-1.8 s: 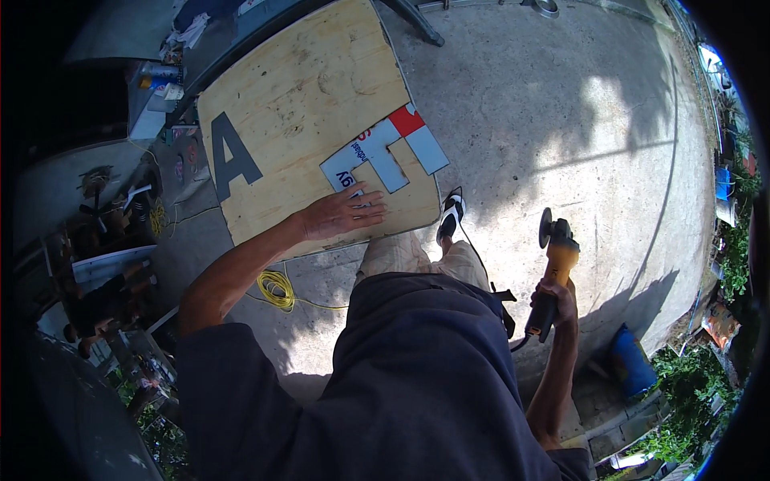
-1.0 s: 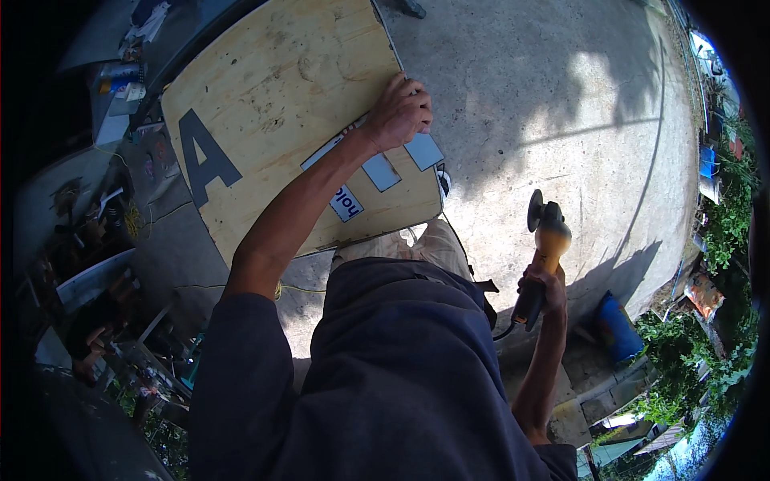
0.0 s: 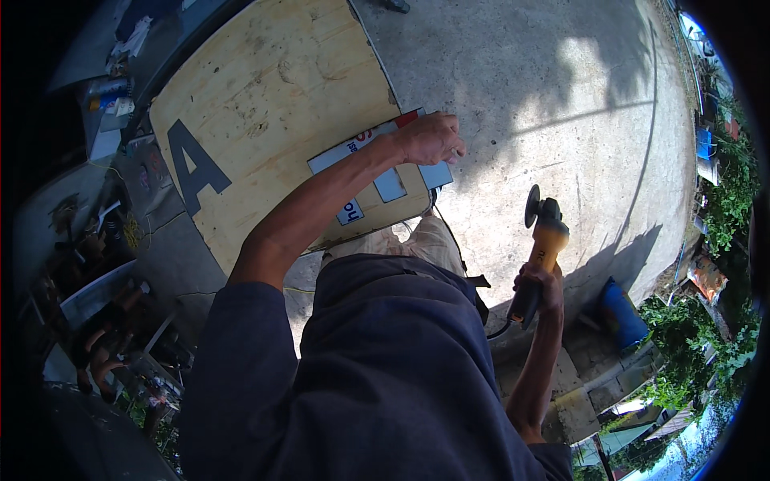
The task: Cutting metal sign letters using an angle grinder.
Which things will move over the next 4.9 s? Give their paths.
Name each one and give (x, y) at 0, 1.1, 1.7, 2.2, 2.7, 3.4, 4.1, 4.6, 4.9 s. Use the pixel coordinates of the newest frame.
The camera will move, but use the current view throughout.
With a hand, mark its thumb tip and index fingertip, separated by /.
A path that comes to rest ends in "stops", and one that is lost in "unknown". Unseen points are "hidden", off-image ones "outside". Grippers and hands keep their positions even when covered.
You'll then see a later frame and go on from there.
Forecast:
yellow and black angle grinder: (543, 253) (497, 163) (493, 170) (489, 163) (501, 194) (509, 235) (496, 164) (491, 170) (492, 189)
left hand: (447, 167)/(453, 160) (411, 161)/(392, 121) (417, 162)/(396, 121) (404, 153)/(397, 123) stops
right hand: (530, 265)/(530, 260) (486, 190)/(491, 168) (482, 195)/(486, 175) (483, 184)/(485, 172) (493, 217)/(495, 204) (501, 256)/(502, 242) (480, 187)/(490, 166) (475, 194)/(487, 172) (476, 212)/(487, 190)

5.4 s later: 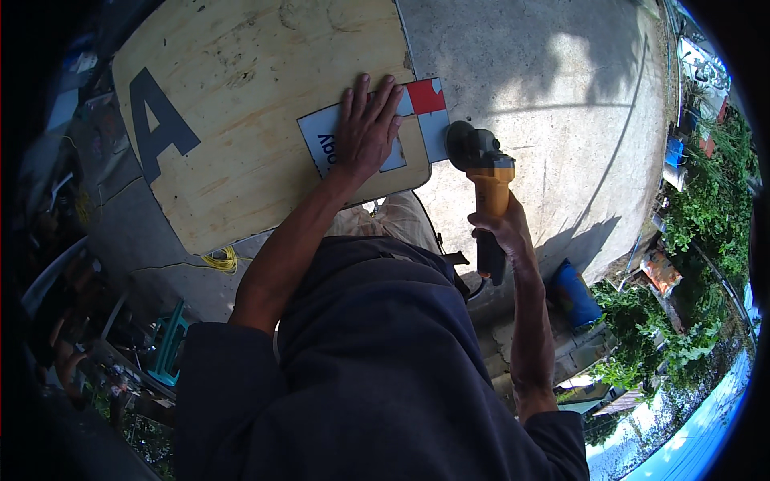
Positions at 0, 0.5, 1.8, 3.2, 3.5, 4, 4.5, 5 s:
yellow and black angle grinder: (491, 198) (490, 220) (503, 175) (529, 221) (535, 215) (512, 182) (547, 182) (499, 160)
white and red printed metal letter E: (377, 125) (377, 125) (377, 125) (361, 131) (363, 126) (387, 118) (350, 108) (352, 128)
right hand: (474, 217)/(483, 196) (474, 238)/(481, 216) (497, 195)/(494, 185) (519, 239)/(518, 226) (527, 230)/(524, 216) (492, 200)/(506, 177) (518, 195)/(533, 174) (480, 187)/(501, 155)

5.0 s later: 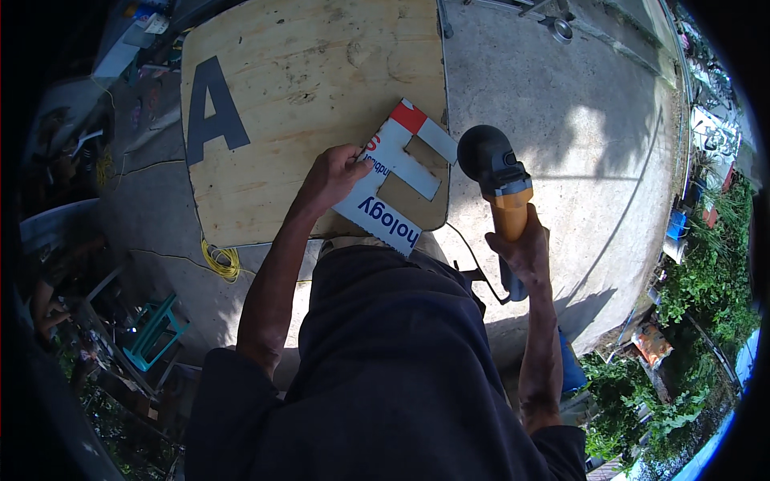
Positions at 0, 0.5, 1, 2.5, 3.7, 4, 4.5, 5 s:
yellow and black angle grinder: (509, 215) (497, 187) (490, 184) (496, 185) (512, 222) (524, 231) (494, 188) (489, 186)
right hand: (489, 236)/(511, 211) (491, 211)/(503, 181) (487, 205)/(495, 175) (487, 211)/(500, 181) (500, 244)/(517, 216) (509, 250)/(527, 225) (488, 211)/(498, 179) (488, 205)/(493, 175)

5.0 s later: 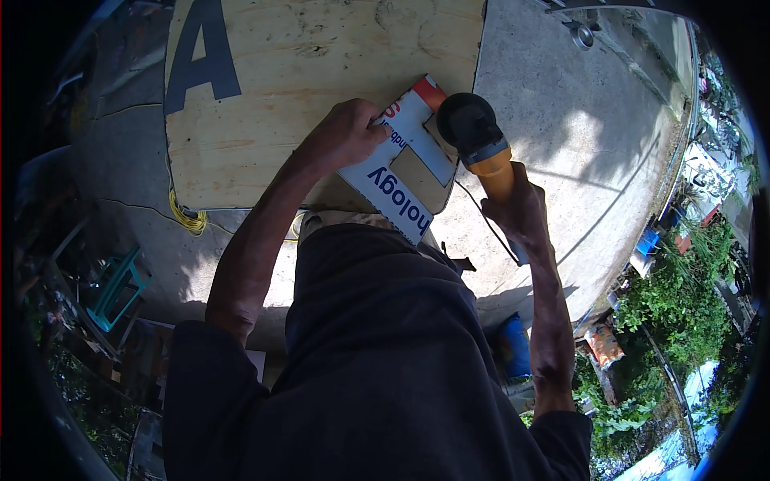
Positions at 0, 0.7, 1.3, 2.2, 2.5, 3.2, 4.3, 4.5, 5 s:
yellow and black angle grinder: (497, 180) (494, 183) (498, 211) (526, 244) (534, 250) (509, 263) (519, 265) (519, 259) (519, 253)
white and red printed metal letter E: (408, 148) (409, 148) (406, 146) (408, 139) (411, 121) (419, 120) (452, 129) (459, 141) (467, 156)
left hand: (389, 131)/(373, 134) (390, 131)/(372, 136) (387, 129)/(370, 135) (382, 133)/(373, 130) (390, 131)/(383, 116) (403, 110)/(396, 115) (437, 119)/(430, 114) (445, 132)/(438, 128) (453, 147)/(448, 143)
right hand: (492, 200)/(503, 170) (489, 202)/(500, 175) (489, 228)/(503, 204) (509, 260)/(524, 237) (514, 271)/(522, 243) (492, 284)/(503, 261) (500, 287)/(505, 263) (505, 282)/(504, 258) (508, 273)/(505, 256)

